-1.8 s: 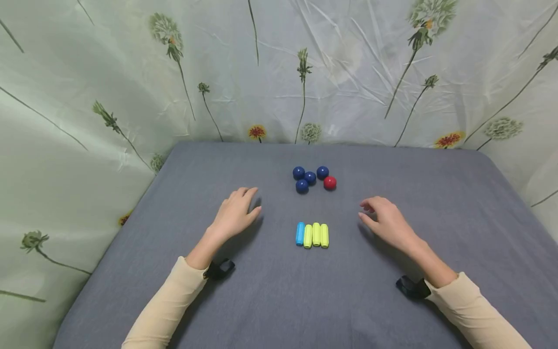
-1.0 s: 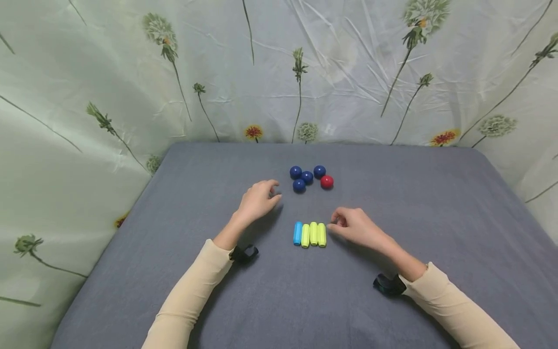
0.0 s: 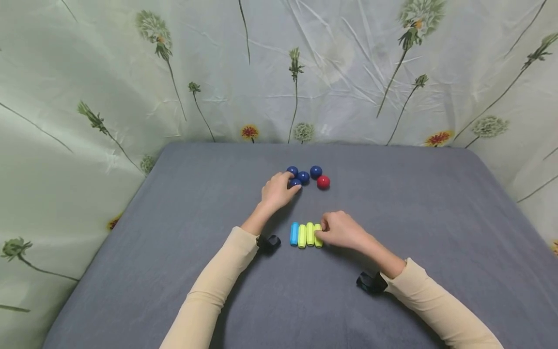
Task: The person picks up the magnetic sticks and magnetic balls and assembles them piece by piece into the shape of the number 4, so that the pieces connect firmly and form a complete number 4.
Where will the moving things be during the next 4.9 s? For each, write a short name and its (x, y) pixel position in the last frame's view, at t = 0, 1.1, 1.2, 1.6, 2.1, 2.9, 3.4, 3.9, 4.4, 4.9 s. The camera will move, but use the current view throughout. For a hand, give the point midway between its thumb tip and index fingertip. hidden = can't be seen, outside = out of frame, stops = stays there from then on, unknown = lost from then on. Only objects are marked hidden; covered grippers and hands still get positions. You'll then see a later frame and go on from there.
dark blue magnetic ball: (296, 184) (295, 194) (296, 194) (293, 199) (292, 201) (292, 203) (289, 202) stops
yellow magnetic stick: (318, 236) (323, 213) (321, 210) (312, 207) (310, 205) (309, 204) (306, 203) stops
left hand: (295, 181) (294, 193) (294, 194) (295, 197) (294, 200) (298, 205) (296, 204) stops
right hand: (320, 235) (322, 216) (319, 213) (308, 207) (305, 206) (303, 207) (306, 206) (313, 199) (325, 182) (321, 181)

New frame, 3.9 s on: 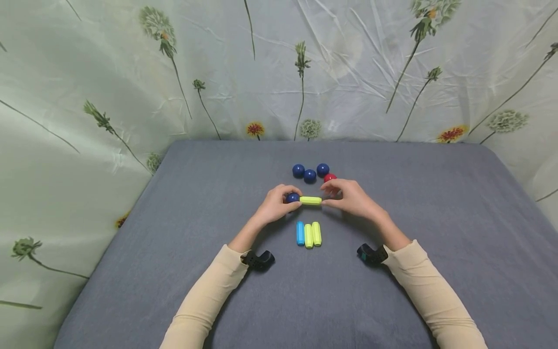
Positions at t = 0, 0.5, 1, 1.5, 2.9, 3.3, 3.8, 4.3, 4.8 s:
dark blue magnetic ball: (293, 200) (292, 199) (293, 199) (292, 198) (293, 198) (291, 196) (287, 188) (287, 182) (291, 189)
red magnetic ball: (330, 179) (330, 180) (331, 181) (335, 188) (328, 199) (326, 203) (315, 209) (300, 211) (287, 219)
yellow magnetic stick: (310, 201) (310, 200) (310, 200) (309, 200) (311, 199) (308, 199) (302, 198) (294, 197) (290, 202)
left hand: (299, 201) (298, 201) (299, 200) (298, 200) (299, 200) (297, 196) (289, 186) (288, 179) (289, 185)
right hand: (320, 198) (332, 180) (328, 179) (331, 187) (324, 200) (320, 202) (310, 209) (298, 212) (290, 217)

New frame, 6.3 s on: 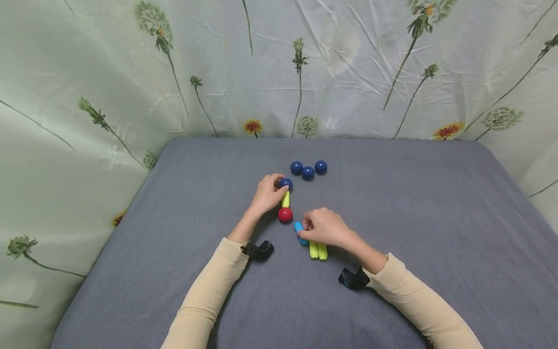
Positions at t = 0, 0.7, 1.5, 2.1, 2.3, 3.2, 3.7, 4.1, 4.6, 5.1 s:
dark blue magnetic ball: (308, 173) (308, 173) (308, 173) (308, 173) (308, 173) (308, 173) (308, 173) (308, 173) (308, 176) (318, 191)
light blue magnetic stick: (301, 234) (304, 221) (302, 217) stops
left hand: (284, 183) (284, 184) (284, 184) (284, 184) (289, 195) (298, 218) stops
right hand: (301, 235) (302, 224) (300, 219) (304, 217) (304, 217) (311, 207) (312, 174) (307, 171) (305, 174) (315, 190)

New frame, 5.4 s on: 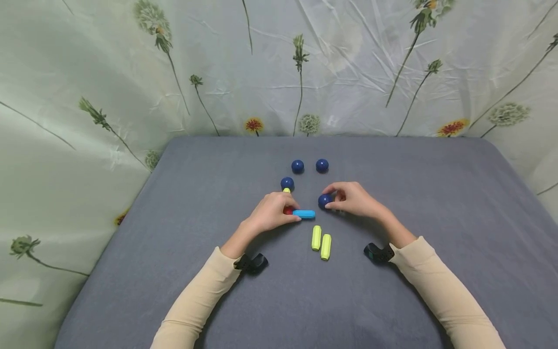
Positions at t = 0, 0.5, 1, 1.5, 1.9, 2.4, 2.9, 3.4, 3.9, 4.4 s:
dark blue magnetic ball: (325, 202) (325, 210) (322, 214) stops
yellow magnetic stick: (316, 238) (316, 238) (316, 238) (316, 238) (316, 238) (316, 238) (322, 237) (332, 232) (337, 213) (330, 199)
right hand: (322, 202) (323, 212) (321, 215) (320, 215) (322, 215) (322, 234) (322, 237) (334, 233) (336, 213) (327, 198)

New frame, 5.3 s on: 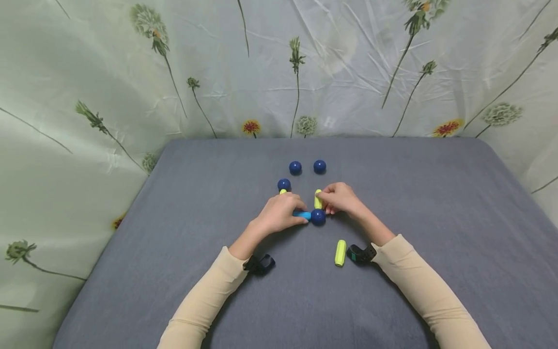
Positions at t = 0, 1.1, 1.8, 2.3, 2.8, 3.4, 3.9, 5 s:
dark blue magnetic ball: (320, 167) (320, 167) (320, 167) (320, 167) (319, 166) (318, 181) stops
left hand: (306, 219) (319, 211) stops
right hand: (317, 200) (319, 194) (323, 189) (328, 165) (317, 162) (317, 177) (316, 181) (328, 181)

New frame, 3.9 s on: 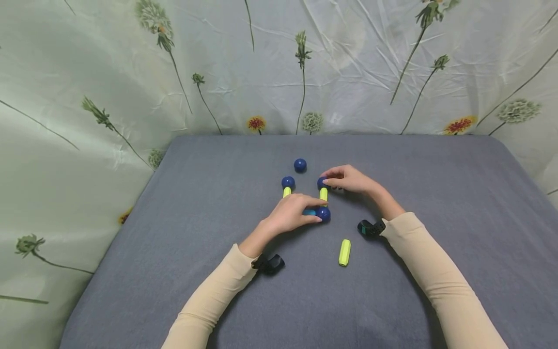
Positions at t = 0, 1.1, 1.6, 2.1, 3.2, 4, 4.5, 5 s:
yellow magnetic stick: (344, 252) (344, 252) (344, 252) (345, 252) (325, 233) stops
right hand: (321, 179) (334, 179) (346, 214) (352, 249) (327, 236) (327, 234) (332, 193) (310, 164)

